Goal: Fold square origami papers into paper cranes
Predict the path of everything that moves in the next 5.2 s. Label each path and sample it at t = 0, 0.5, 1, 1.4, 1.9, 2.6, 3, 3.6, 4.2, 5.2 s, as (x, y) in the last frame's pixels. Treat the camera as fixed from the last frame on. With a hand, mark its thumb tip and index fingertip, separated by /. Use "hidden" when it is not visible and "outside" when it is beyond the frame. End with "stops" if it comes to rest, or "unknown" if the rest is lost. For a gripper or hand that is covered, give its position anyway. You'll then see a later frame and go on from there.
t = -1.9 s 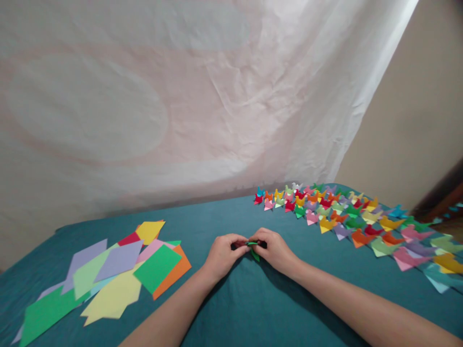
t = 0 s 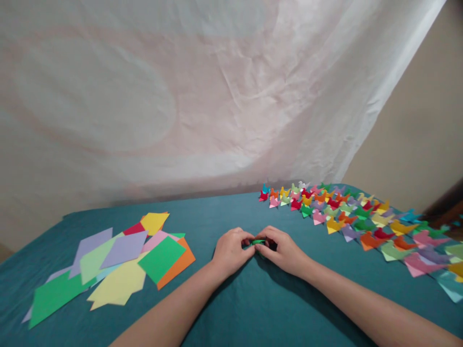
partly folded green origami paper: (258, 244) (258, 243) (259, 244) (259, 246) (258, 247) (259, 245) (259, 245) (260, 250) stops

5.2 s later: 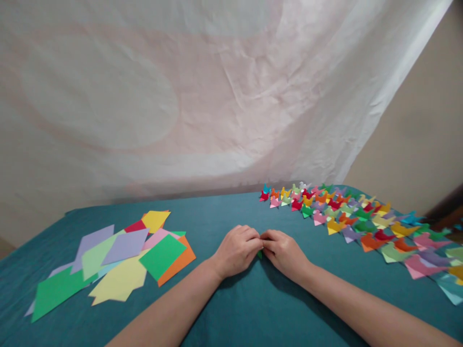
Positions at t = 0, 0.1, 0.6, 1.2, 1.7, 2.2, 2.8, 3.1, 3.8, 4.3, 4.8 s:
left hand: (262, 247)/(262, 249) (262, 248)/(262, 248) (259, 247)/(258, 247) (257, 244)/(256, 244) (257, 243)/(255, 245) (251, 245)/(254, 242) (252, 243)/(248, 247) (251, 243)/(247, 247) (246, 245)/(255, 245) (249, 245)/(253, 247) (243, 244)/(256, 243)

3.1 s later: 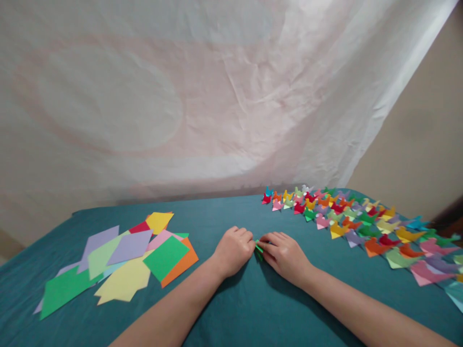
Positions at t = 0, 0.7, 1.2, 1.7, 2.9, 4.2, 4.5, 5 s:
left hand: (254, 246)/(249, 249) (249, 248)/(257, 248) (251, 248)/(255, 249) (246, 246)/(258, 245) (245, 248)/(259, 246) (251, 251)/(260, 246) (260, 262)/(264, 257) (248, 267)/(266, 260)
right hand: (262, 250)/(257, 249) (264, 252)/(256, 250) (267, 252)/(255, 252) (266, 251)/(255, 251) (265, 258)/(256, 251) (293, 273)/(259, 268) (293, 270)/(260, 272) (282, 245)/(265, 246)

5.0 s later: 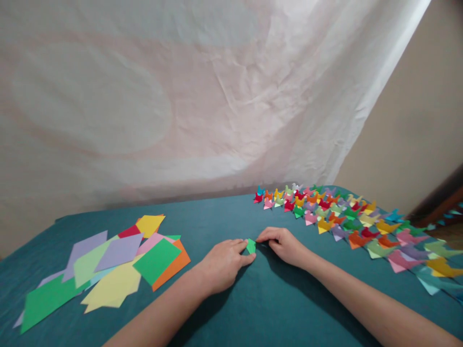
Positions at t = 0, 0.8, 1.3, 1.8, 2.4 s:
left hand: (240, 265)/(257, 258) (242, 262)/(254, 252) (247, 261)/(253, 259) (245, 263)/(252, 260) (240, 254)/(250, 249)
right hand: (272, 243)/(256, 244) (268, 244)/(253, 246) (271, 248)/(253, 246) (266, 253)/(247, 245) (264, 254)/(244, 249)

